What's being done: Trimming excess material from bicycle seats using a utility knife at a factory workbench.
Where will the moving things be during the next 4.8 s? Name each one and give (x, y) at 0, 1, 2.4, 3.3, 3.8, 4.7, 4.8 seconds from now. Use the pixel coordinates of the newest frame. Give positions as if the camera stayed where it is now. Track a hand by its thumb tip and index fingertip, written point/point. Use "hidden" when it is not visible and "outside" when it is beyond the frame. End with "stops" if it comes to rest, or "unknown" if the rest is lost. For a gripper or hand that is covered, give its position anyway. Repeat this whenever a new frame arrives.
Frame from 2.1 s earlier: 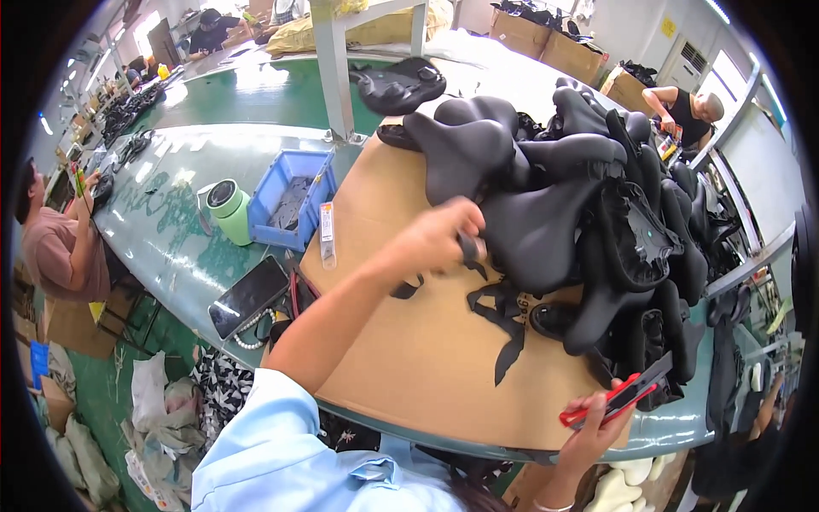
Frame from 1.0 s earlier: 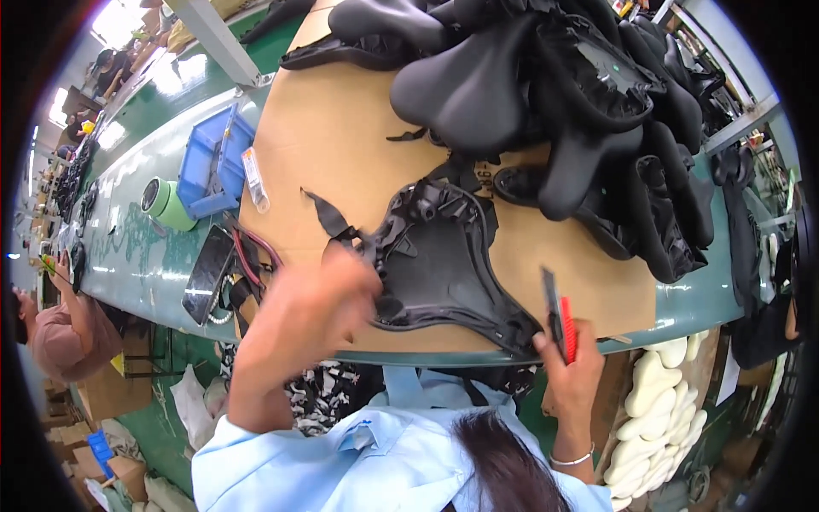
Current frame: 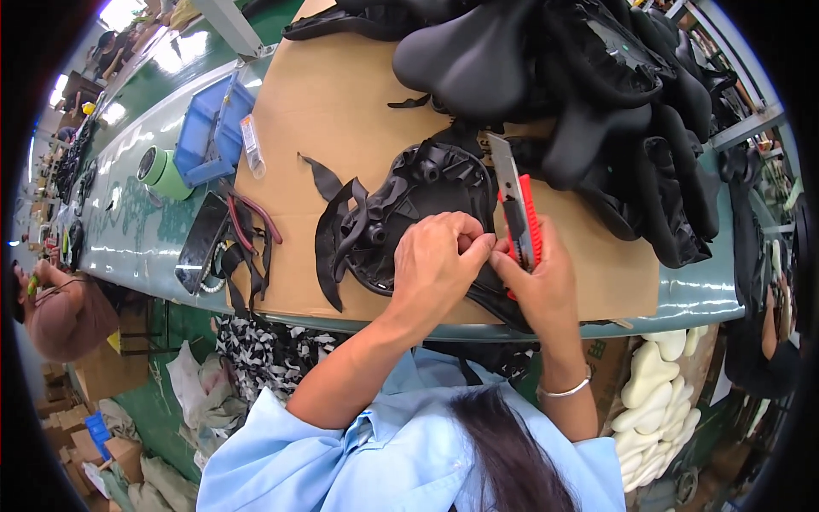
red utility knife: (518, 218) (580, 348) (495, 356) (524, 213) (522, 334) (507, 265) (508, 275)
black bicycle seat: (429, 220) (442, 233) (457, 248) (411, 269) (422, 274) (405, 252) (412, 243)
black trim strip: hidden hidden hidden hidden hidden (460, 189) (457, 168)
left hand: (484, 242)/(467, 243) (482, 326)/(474, 309) (517, 253)/(511, 251) (475, 294)/(455, 282) (471, 306)/(463, 315) (460, 163)/(437, 180) (449, 127)/(426, 151)
right hand: (497, 249)/(513, 224) (568, 368)/(589, 329) (496, 367)/(502, 318) (519, 250)/(520, 216) (535, 370)/(515, 323) (514, 299)/(515, 244) (510, 312)/(521, 256)

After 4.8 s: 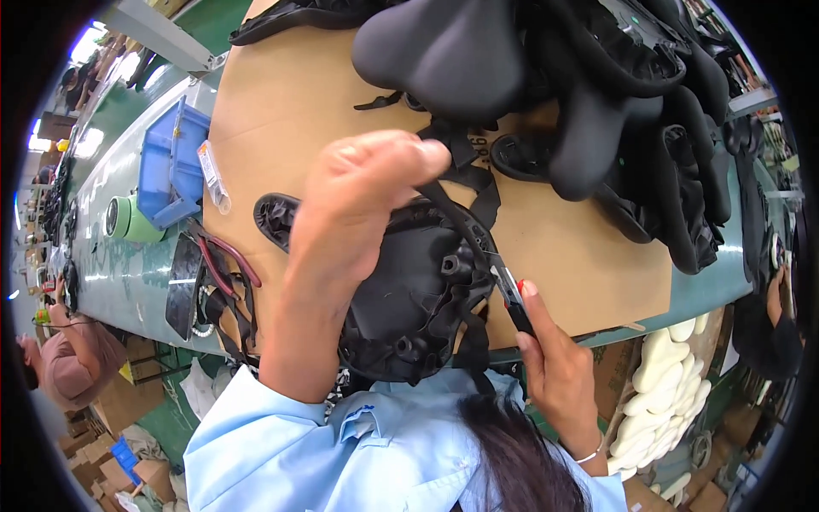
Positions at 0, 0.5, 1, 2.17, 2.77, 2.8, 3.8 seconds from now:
red utility knife: (514, 302) (503, 332) (493, 355) (510, 403) (675, 285) (663, 280) (560, 277)
black bicycle seat: (403, 282) (411, 290) (395, 247) (436, 339) (287, 54) (260, 11) hidden
black bicycle seat with green sticker: hidden hidden hidden hidden outside outside (370, 252)
black trim strip: (448, 207) (431, 195) (412, 217) (75, 377) hidden hidden hidden
left hand: (434, 151)/(406, 187) (435, 259)/(422, 242) (380, 149)/(373, 163) (119, 191)/(122, 181) (233, 66)/(260, 59) (207, 48)/(237, 36) (503, 357)/(514, 355)
right hand: (518, 339)/(528, 283) (518, 359)/(519, 309) (495, 379)/(505, 330) (519, 414)/(539, 369) (634, 278)/(672, 232) (621, 280)/(656, 236) (552, 304)/(565, 261)

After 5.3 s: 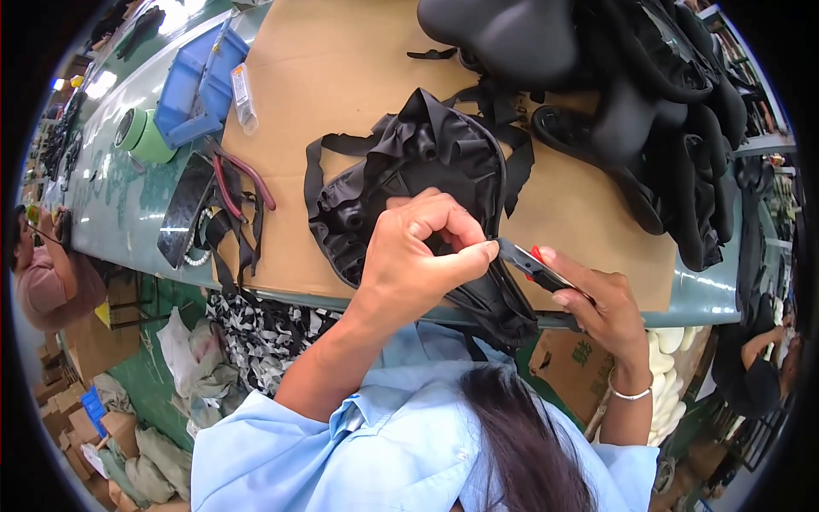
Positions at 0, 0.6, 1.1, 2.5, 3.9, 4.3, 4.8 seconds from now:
red utility knife: (537, 269) (525, 363) (548, 350) (528, 342) (521, 335) (545, 208) (545, 199)
black bicycle seat with green sticker: (429, 205) (459, 218) (446, 213) (466, 232) (429, 246) (425, 188) (415, 180)
left hand: (488, 248)/(469, 252) (388, 147)/(407, 164) (448, 280)/(445, 266) (543, 142)/(531, 131) (469, 263)/(467, 265) (529, 114)/(521, 124) (526, 139)/(501, 133)
right hand: (553, 300)/(547, 252) (523, 393)/(540, 363) (545, 362)/(572, 332) (519, 366)/(528, 312) (529, 368)/(536, 320) (559, 245)/(558, 186) (551, 235)/(558, 176)

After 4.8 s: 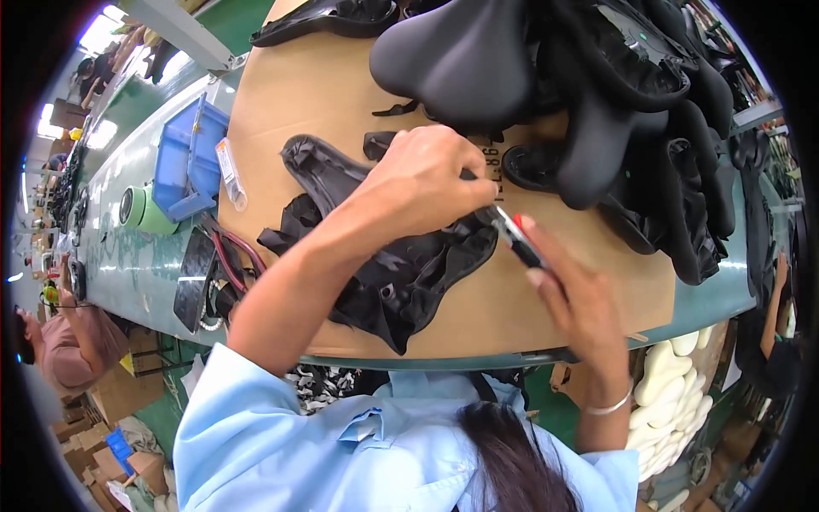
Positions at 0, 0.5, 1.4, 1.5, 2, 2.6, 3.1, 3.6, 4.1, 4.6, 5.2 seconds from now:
red utility knife: (522, 246) (514, 315) (555, 277) (541, 285) (543, 363) (562, 337) (668, 296) (586, 308) (586, 298) (560, 269) (524, 313)
black bicycle seat with green sticker: (390, 250) (378, 322) (407, 384) (392, 411) (347, 418) (433, 348) (242, 4) outside outside hidden hidden
black bicycle seat with green sticker: (330, 18) (330, 18) (330, 18) (330, 18) (330, 18) (330, 18) (330, 18) outside (399, 276) (421, 251) (411, 258)
long black trim strip: hidden hidden (426, 245) (430, 247) (353, 204) (280, 199) (297, 193) stops
left hand: (494, 191)/(470, 187) (454, 128)/(460, 130) (391, 271)/(398, 274) (406, 276)/(414, 289) (133, 108)/(158, 174) (386, 179)/(345, 151) (226, 25)/(264, 22) outside/(311, 14) (403, 207)/(428, 177) (488, 264)/(460, 262) (465, 286)/(450, 293)
right hand: (532, 279)/(532, 221) (526, 335)/(531, 284) (561, 292)/(542, 245) (553, 303)/(526, 259) (547, 400)/(560, 351) (517, 360)/(565, 320) (638, 298)/(664, 262) (557, 312)/(572, 292) (570, 311)/(583, 282) (536, 301)/(552, 274) (531, 334)/(529, 287)

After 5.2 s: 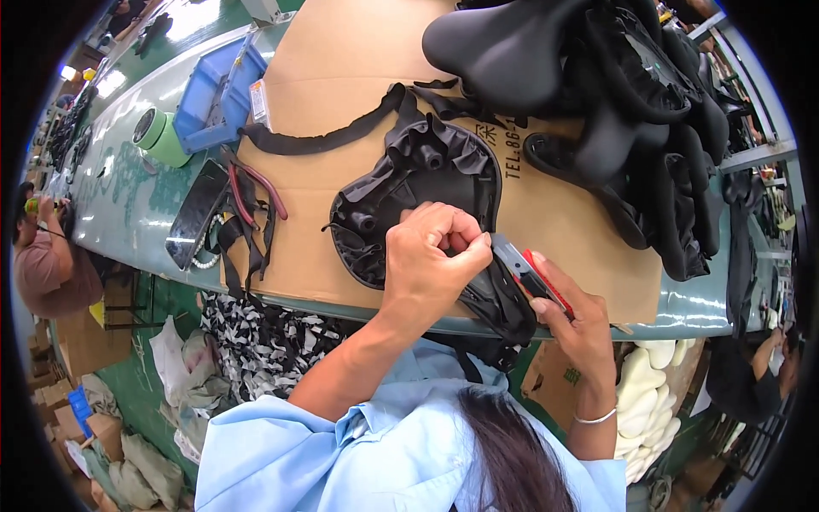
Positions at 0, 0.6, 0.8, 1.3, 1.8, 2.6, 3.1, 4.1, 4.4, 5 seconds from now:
red utility knife: (531, 279) (581, 356) (532, 342) (551, 323) (521, 333) (518, 317) (523, 283) (536, 293) (526, 317) (524, 259)
black bicycle seat with green sticker: (429, 218) (443, 209) (446, 214) (445, 208) (456, 229) (457, 220) (458, 223) (418, 244) (420, 241) (431, 222)
black trim strip: hidden hidden hidden hidden hidden hidden hidden hidden (467, 253) (500, 163)
left hand: (483, 243)/(468, 248) (489, 345)/(485, 321) (451, 274)/(450, 260) (453, 258)/(446, 250) (504, 262)/(494, 248) (527, 208)/(521, 200) (401, 139)/(405, 125) (472, 252)/(463, 266) (435, 234)/(448, 221) (508, 127)/(500, 139)
right hand: (534, 302)/(539, 254) (566, 377)/(585, 343) (536, 364)/(546, 329) (571, 348)/(542, 312) (528, 340)/(534, 299) (527, 325)/(530, 282) (499, 293)/(508, 261) (554, 328)/(537, 273) (531, 347)/(545, 298) (524, 287)/(535, 237)

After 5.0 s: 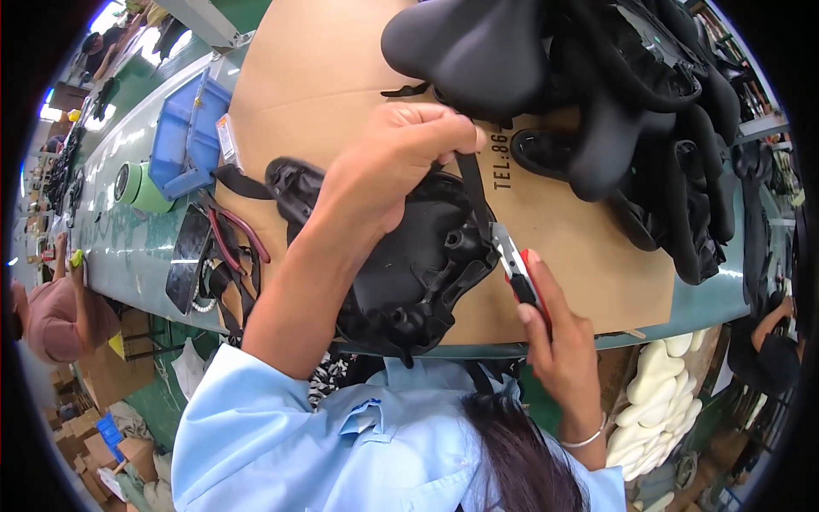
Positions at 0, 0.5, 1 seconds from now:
red utility knife: (518, 279) (514, 312) (509, 349)
black trim strip: (473, 186) (462, 255) (453, 213)
left hand: (479, 141)/(471, 157) (456, 256)/(457, 229) (438, 165)/(419, 174)
right hand: (520, 309)/(528, 253) (527, 344)/(526, 292) (504, 367)/(520, 319)

